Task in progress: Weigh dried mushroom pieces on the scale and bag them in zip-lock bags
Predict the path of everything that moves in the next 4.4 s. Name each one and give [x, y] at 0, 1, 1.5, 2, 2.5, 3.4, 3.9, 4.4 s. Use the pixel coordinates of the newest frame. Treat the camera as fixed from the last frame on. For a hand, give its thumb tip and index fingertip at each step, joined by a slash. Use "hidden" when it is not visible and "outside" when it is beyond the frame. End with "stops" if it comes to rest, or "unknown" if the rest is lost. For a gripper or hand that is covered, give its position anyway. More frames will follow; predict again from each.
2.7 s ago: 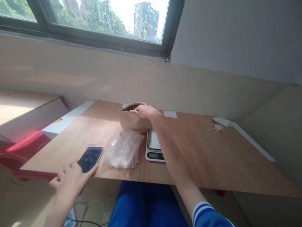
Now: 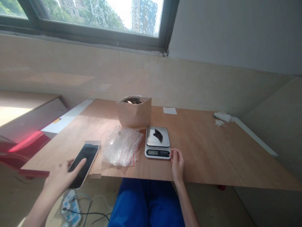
smartphone: [84, 165] [137, 193] [144, 208] [146, 208] [148, 209] [151, 208] [150, 209] outside
left hand: [87, 158]/[76, 162] [133, 200]/[126, 180] [128, 197]/[134, 186] [132, 199]/[134, 186] [133, 200]/[135, 186] [140, 196]/[144, 184] [141, 200]/[138, 183] outside/[132, 203]
right hand: [174, 149]/[170, 151] [135, 183]/[139, 169] [151, 204]/[149, 180] outside/[149, 182] [158, 210]/[152, 180] [163, 206]/[162, 179] [164, 218]/[158, 179] [173, 191]/[160, 179]

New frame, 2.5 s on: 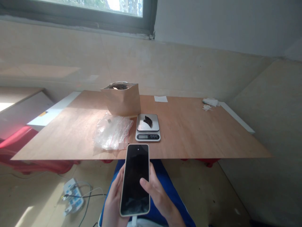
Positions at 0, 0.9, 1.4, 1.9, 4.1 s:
smartphone: [135, 180] [139, 179] [137, 180] [144, 193] [138, 184]
left hand: [122, 175]/[125, 165] [129, 172]/[134, 163] [130, 174]/[128, 162] [118, 197]/[124, 179] unknown
right hand: [142, 177]/[139, 157] [147, 175]/[149, 157] [146, 182]/[144, 156] [156, 162]/[146, 155] [149, 185]/[146, 159]

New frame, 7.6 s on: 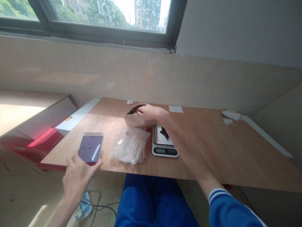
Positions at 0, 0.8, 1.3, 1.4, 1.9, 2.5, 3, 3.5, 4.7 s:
smartphone: [90, 153] [102, 155] [104, 155] [105, 154] [86, 147] [85, 147] [82, 154] stops
brown paper pouch: [139, 118] [143, 112] [143, 112] [143, 112] [143, 112] [143, 112] [142, 114] [140, 122] [141, 112]
round pale dried mushroom piece: hidden [138, 104] [160, 96] [165, 109] [158, 135] stops
left hand: [102, 156]/[79, 149] [115, 162]/[85, 148] [116, 161]/[89, 147] [117, 162]/[90, 147] [98, 149]/[76, 146] [95, 145]/[78, 141] [132, 125]/[117, 111] [137, 127]/[136, 124] [136, 124]/[134, 122]
right hand: [137, 113]/[133, 114] [142, 107]/[137, 108] [162, 101]/[161, 93] [168, 112]/[167, 106] [158, 139]/[157, 134] [156, 104]/[152, 98] [145, 102]/[141, 101] unknown

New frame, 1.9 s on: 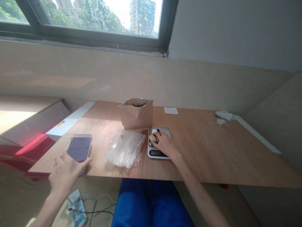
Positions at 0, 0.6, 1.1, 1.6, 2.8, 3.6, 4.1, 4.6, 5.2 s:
smartphone: [78, 153] [77, 152] [73, 160] stops
brown paper pouch: [137, 114] [137, 114] [135, 117] [135, 125] [136, 114] stops
orange-brown dried mushroom piece: hidden hidden hidden hidden [171, 126] [172, 140] stops
clear zip-lock bag: hidden hidden hidden hidden hidden [130, 146] [134, 145] [137, 141] [142, 135]
left hand: [91, 154]/[68, 152] [88, 150]/[70, 147] [127, 128]/[111, 114] [132, 130]/[131, 126] [131, 127]/[129, 125] [107, 124]/[110, 123] [133, 149]/[130, 153] [140, 150]/[138, 149] [146, 150]/[146, 142]
right hand: [153, 141]/[153, 136] [149, 107]/[146, 100] [139, 104]/[135, 104] unknown

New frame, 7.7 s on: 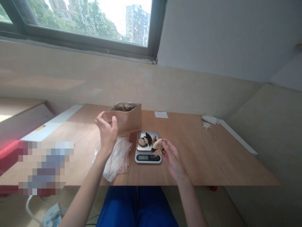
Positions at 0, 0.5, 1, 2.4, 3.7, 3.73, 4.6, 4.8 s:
round pale dried mushroom piece: [143, 142] [145, 142] [129, 133] [164, 133] stops
orange-brown dried mushroom piece: [154, 140] [154, 140] [154, 140] [154, 140] [156, 143] [156, 143] [147, 139] [143, 142]
tan dried mushroom piece: [158, 147] [160, 147] [142, 144] [143, 142] [143, 142] [143, 142] hidden hidden
clear zip-lock bag: [116, 158] [116, 154] hidden [120, 150] [117, 148] [118, 148] [136, 139] [138, 139]
left hand: [116, 118]/[107, 113] [145, 145]/[143, 137] [134, 138]/[127, 129] [118, 146]/[118, 145] [109, 146]/[106, 144] [110, 146]/[107, 144] [136, 137]/[135, 139] [137, 136]/[136, 140]
right hand: [162, 142]/[159, 141] [162, 148]/[162, 143] [143, 144]/[138, 144] [165, 141]/[162, 138] [157, 148]/[156, 141] [156, 148]/[156, 140] [150, 134]/[151, 135] [143, 137]/[146, 137]

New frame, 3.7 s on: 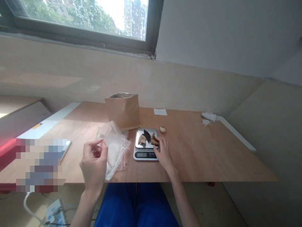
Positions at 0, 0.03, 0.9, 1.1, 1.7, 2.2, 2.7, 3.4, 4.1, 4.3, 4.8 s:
dark dried mushroom piece: [147, 136] [147, 136] [147, 136] [147, 136] [147, 136] [147, 136] [146, 135] [145, 133] [148, 135] [137, 139] [129, 140]
orange-brown dried mushroom piece: [154, 140] [154, 140] [145, 136] [141, 139] [134, 143] [126, 147] [125, 150] [130, 151] [128, 152] [129, 153] [128, 150]
tan dried mushroom piece: [142, 139] [142, 139] hidden hidden hidden [142, 141] [145, 135] [128, 145] stops
clear zip-lock bag: [115, 145] [115, 145] [134, 136] [136, 136] [140, 135] [128, 141] [125, 142] [131, 145] [129, 145] stops
left hand: [106, 143]/[103, 141] [107, 143]/[104, 141] [134, 135]/[133, 136] [135, 134]/[134, 137] [140, 138]/[138, 142] [120, 134]/[118, 138] [118, 136]/[115, 140] [121, 139]/[118, 143] [118, 138]/[115, 142] [121, 138]/[117, 142] [117, 141]/[114, 144]
right hand: [156, 145]/[154, 138] [155, 145]/[154, 137] [149, 131]/[149, 132] [141, 134]/[144, 135] [139, 137]/[136, 141] [144, 142]/[140, 138] [146, 137]/[145, 132] [147, 130]/[143, 131] [152, 135]/[149, 132] [143, 137]/[140, 136] [137, 146]/[141, 135]

